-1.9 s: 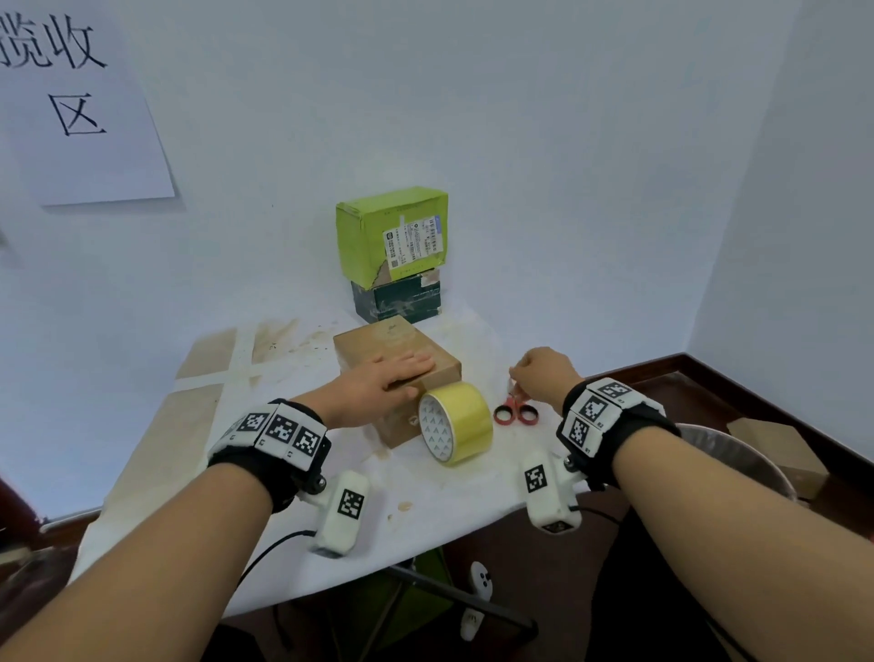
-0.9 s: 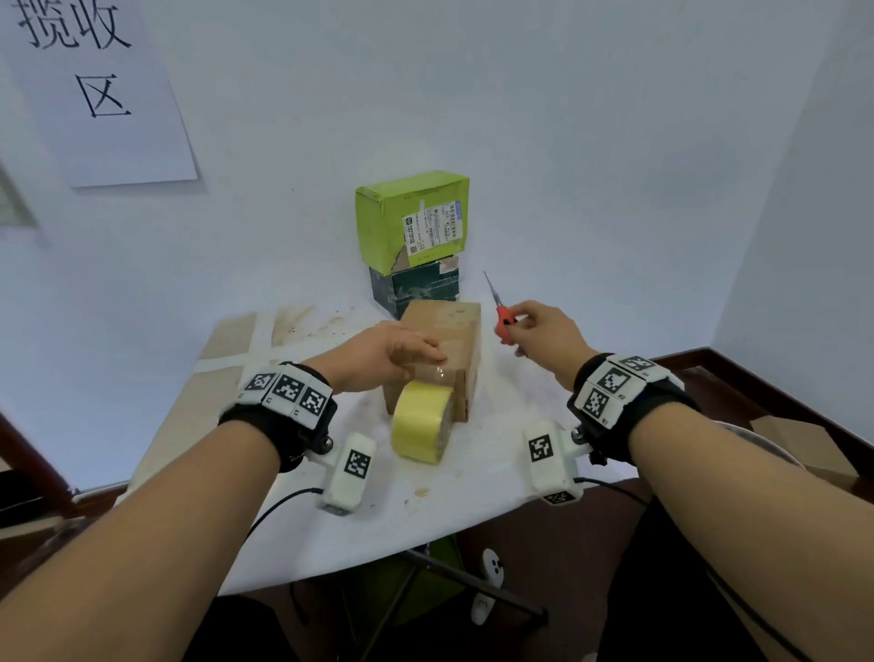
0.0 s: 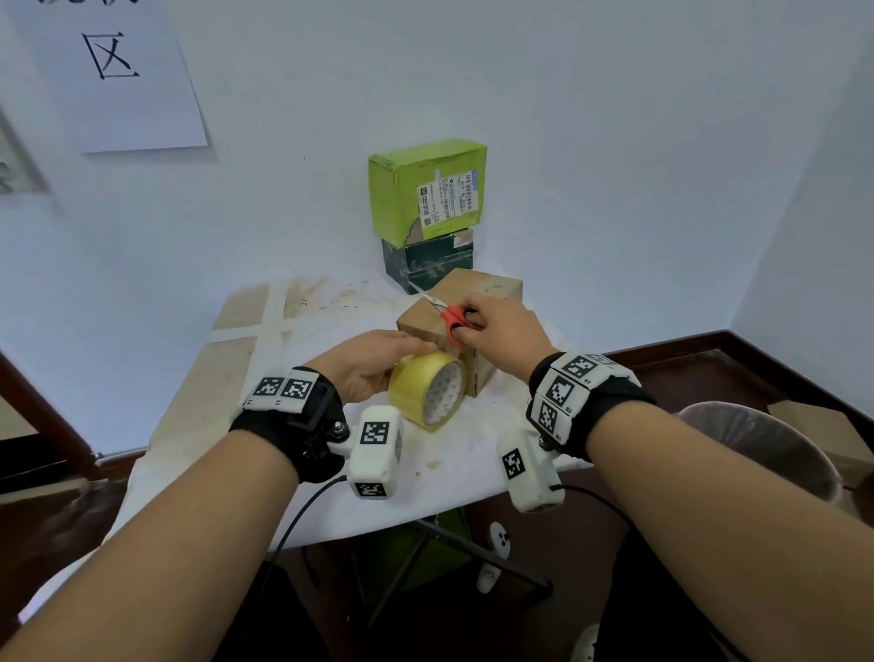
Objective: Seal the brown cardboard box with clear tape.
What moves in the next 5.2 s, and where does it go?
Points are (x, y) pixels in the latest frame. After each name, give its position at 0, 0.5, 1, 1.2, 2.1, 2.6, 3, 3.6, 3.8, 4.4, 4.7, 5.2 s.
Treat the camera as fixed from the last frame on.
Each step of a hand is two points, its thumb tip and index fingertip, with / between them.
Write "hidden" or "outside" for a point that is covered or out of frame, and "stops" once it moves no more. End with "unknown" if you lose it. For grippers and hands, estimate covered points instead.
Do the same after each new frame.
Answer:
yellowish roll of clear tape: (427, 389) (428, 393) (424, 401) (423, 399) (421, 401) (422, 400) (422, 400) (420, 402) (418, 405) (378, 369) (387, 382) (389, 379)
red-handled scissors: (448, 314) (449, 315) (450, 312) (450, 311) (504, 368) (481, 358) (471, 355) (465, 359) (467, 361) (504, 378) (552, 371) (551, 363)
left hand: (437, 349)/(437, 351) (437, 353)/(431, 354) (441, 357)/(443, 363) (441, 355)/(447, 360) (440, 358)/(443, 364) (438, 358)/(442, 364) (440, 358)/(440, 366) (436, 359)/(438, 368) (438, 361)/(438, 366) (412, 332)/(407, 342) (409, 343)/(406, 355) (412, 338)/(409, 350)
right hand: (452, 327)/(453, 311) (453, 327)/(455, 311) (454, 328)/(457, 314) (453, 327)/(453, 312) (492, 371)/(513, 392) (473, 374)/(484, 387) (457, 369)/(476, 381) (458, 376)/(478, 382) (463, 382)/(479, 387) (492, 389)/(506, 398) (548, 386)/(566, 400) (555, 365)/(575, 364)

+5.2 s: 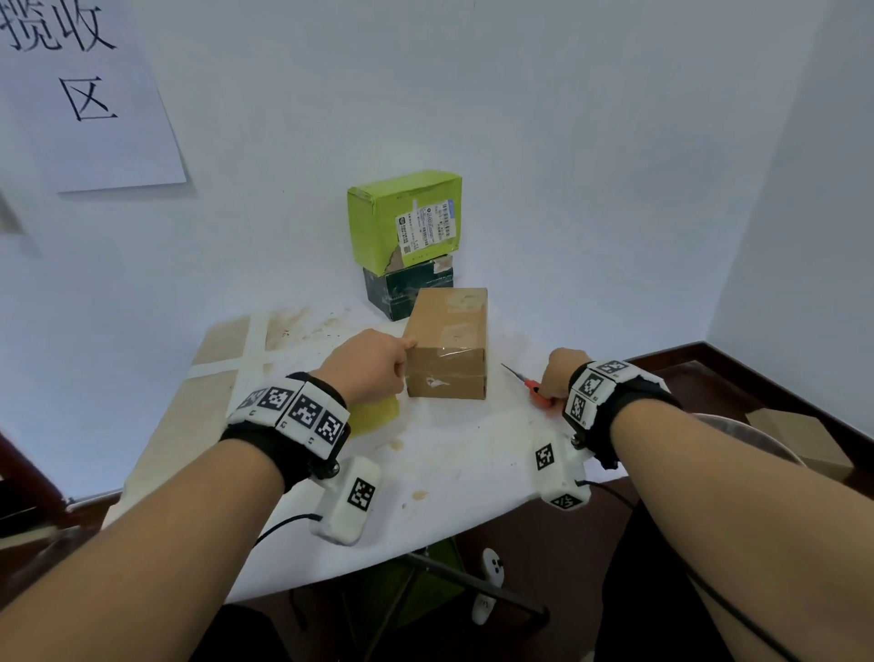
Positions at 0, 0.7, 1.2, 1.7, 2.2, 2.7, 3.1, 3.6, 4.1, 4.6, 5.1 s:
brown cardboard box: (447, 343) (447, 343) (442, 341) (442, 343) (443, 343) (442, 341) (429, 349) (428, 361) (428, 361) (442, 348) (412, 359)
yellowish roll of clear tape: (371, 411) (373, 410) (368, 408) (367, 412) (369, 410) (369, 409) (340, 395) (381, 321) (490, 326) (521, 377) (479, 391)
red-handled scissors: (531, 386) (518, 404) stops
left hand: (393, 368)/(391, 381) (393, 369)/(394, 376) (390, 367)/(390, 376) (392, 370)/(393, 380) (391, 371)/(391, 380) (390, 368)/(391, 379) (374, 353)/(372, 363) (371, 268)/(377, 283) (450, 295)/(480, 282) (458, 368)/(422, 304) (421, 305)/(417, 323)
right hand: (536, 388)/(554, 387) (481, 319)/(489, 323) (438, 341)/(450, 318) (441, 347)/(449, 319) (445, 365)/(452, 316) (439, 348)/(449, 316) (420, 342)/(436, 357) (408, 262)/(415, 307) (486, 281)/(485, 283) (508, 327)/(501, 333) (446, 348)/(456, 346)

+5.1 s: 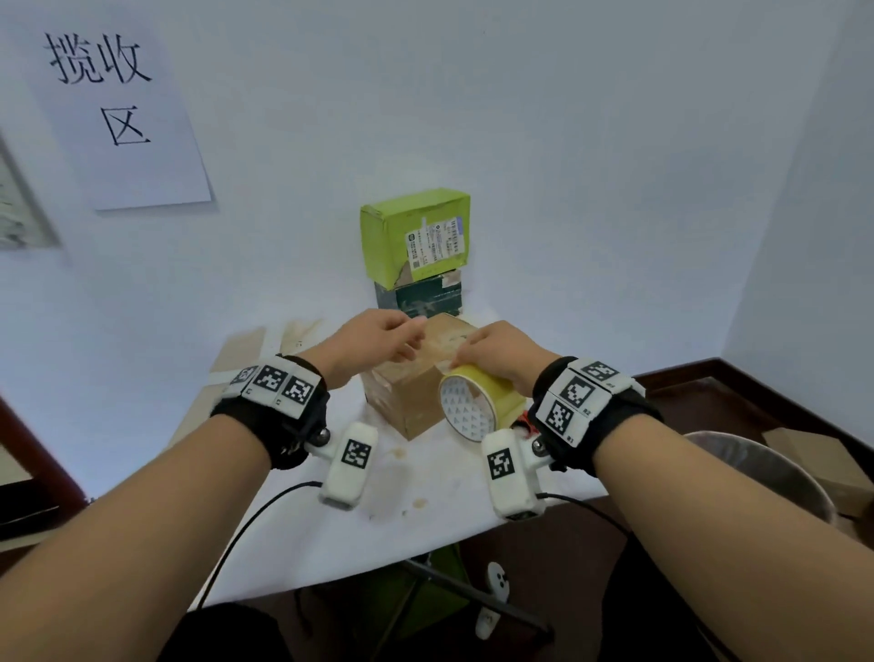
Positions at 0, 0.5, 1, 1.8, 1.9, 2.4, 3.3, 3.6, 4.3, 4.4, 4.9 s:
yellowish roll of clear tape: (479, 403) (469, 396) (459, 398) (446, 407) (454, 413) (441, 406) (439, 411) stops
left hand: (425, 319)/(421, 336) (445, 357)/(433, 362) (420, 351)/(416, 356) (389, 337)/(382, 347) (385, 336)/(378, 346) (372, 335)/(366, 344) (374, 344)/(368, 352) (378, 348)/(360, 339) (367, 367)/(394, 353) (366, 372)/(395, 351) (346, 387)/(400, 351)
right hand: (448, 361)/(458, 358) (448, 339)/(447, 344) (442, 353)/(445, 365) (428, 357)/(436, 364) (428, 363)/(440, 366) (420, 358)/(431, 364) (420, 364)/(432, 370) (421, 365)/(433, 372) (422, 365)/(434, 365) (422, 365)/(434, 367) (429, 360)/(433, 373)

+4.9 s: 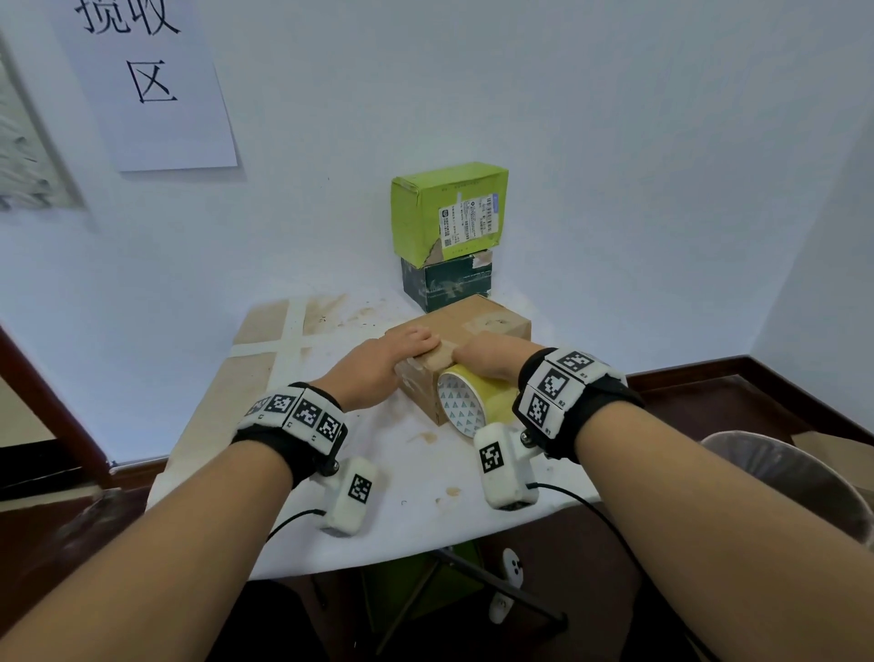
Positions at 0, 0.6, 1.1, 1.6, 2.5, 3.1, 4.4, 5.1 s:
yellowish roll of clear tape: (477, 401) (477, 396) (486, 427) (480, 416) (480, 416) (480, 416) (409, 422) (409, 422)
red-handled scissors: (565, 412) (565, 412) (565, 412) (565, 412) (562, 297) (509, 303) (433, 327) (444, 324)
left hand: (380, 367)/(435, 332) (380, 365)/(430, 344) (393, 362)/(435, 346) (441, 352)/(442, 351) (424, 367)/(438, 343) (409, 364)/(425, 328) (426, 374)/(422, 390) (429, 379)/(428, 393)
right hand: (467, 344)/(468, 357) (460, 344)/(471, 356) (466, 373)/(480, 389) (557, 372)/(554, 382) (555, 314)/(561, 310) (510, 314)/(521, 309) (436, 339)/(435, 334) (444, 328)/(448, 328)

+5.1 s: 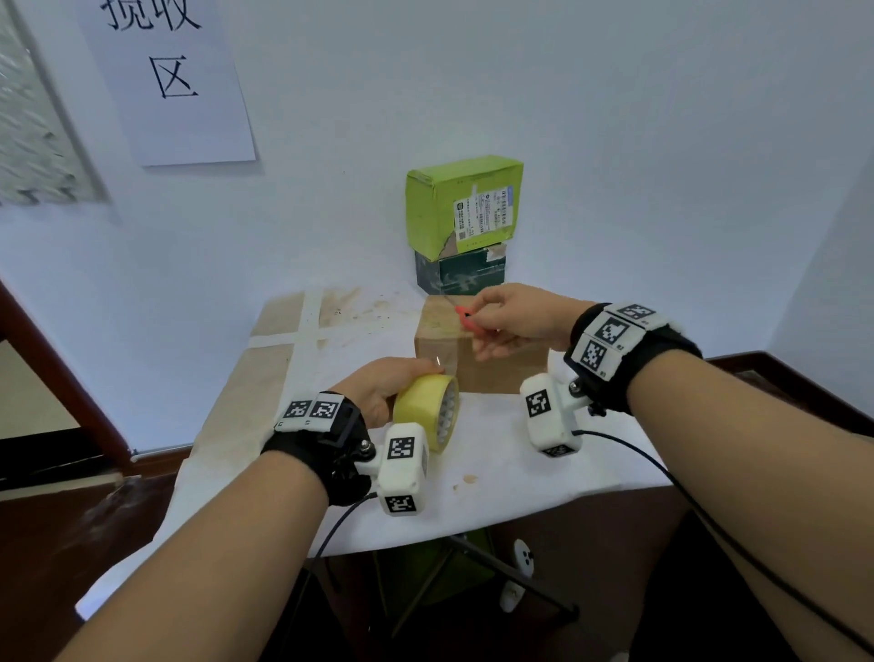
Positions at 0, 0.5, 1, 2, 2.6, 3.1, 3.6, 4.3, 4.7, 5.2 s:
yellowish roll of clear tape: (426, 411) (426, 411) (427, 411) (406, 411) (413, 416) (414, 417) (403, 418) (404, 419) (402, 421) (343, 392)
red-handled scissors: (463, 314) (490, 360) (481, 358) (466, 359) (457, 358) (457, 363) (470, 372) (456, 364) (458, 369) (509, 402)
left hand: (446, 369)/(444, 383) (446, 370)/(442, 381) (450, 370)/(445, 377) (434, 376)/(428, 382) (436, 377)/(432, 384) (431, 372)/(431, 383) (427, 377)/(429, 388) (428, 376)/(426, 385) (426, 376)/(429, 388) (363, 356)/(362, 364)
right hand: (461, 319)/(465, 319) (487, 389)/(505, 376) (483, 375)/(492, 379) (465, 374)/(468, 369) (447, 376)/(474, 373) (455, 383)/(476, 386) (469, 393)/(499, 382) (445, 391)/(473, 383) (458, 392)/(486, 390) (503, 422)/(535, 415)

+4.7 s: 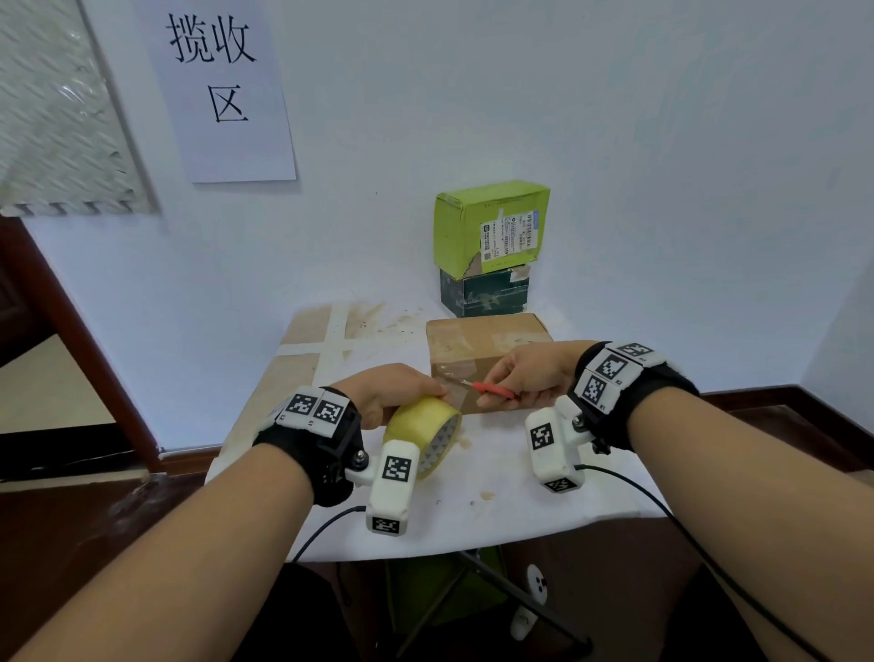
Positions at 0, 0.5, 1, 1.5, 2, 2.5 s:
yellowish roll of clear tape: (423, 434) (368, 403) (384, 417) stops
red-handled scissors: (479, 386) (528, 422) (513, 425) stops
left hand: (448, 391)/(450, 403) (388, 369)/(386, 377) (407, 340)/(389, 369) (452, 359)/(453, 349) (452, 369)/(456, 357) (448, 369)/(452, 350)
right hand: (479, 409)/(506, 409) (521, 441)/(554, 437) (524, 384)/(524, 392) (467, 338)/(458, 329) (454, 363)/(449, 339) (482, 349)/(472, 318)

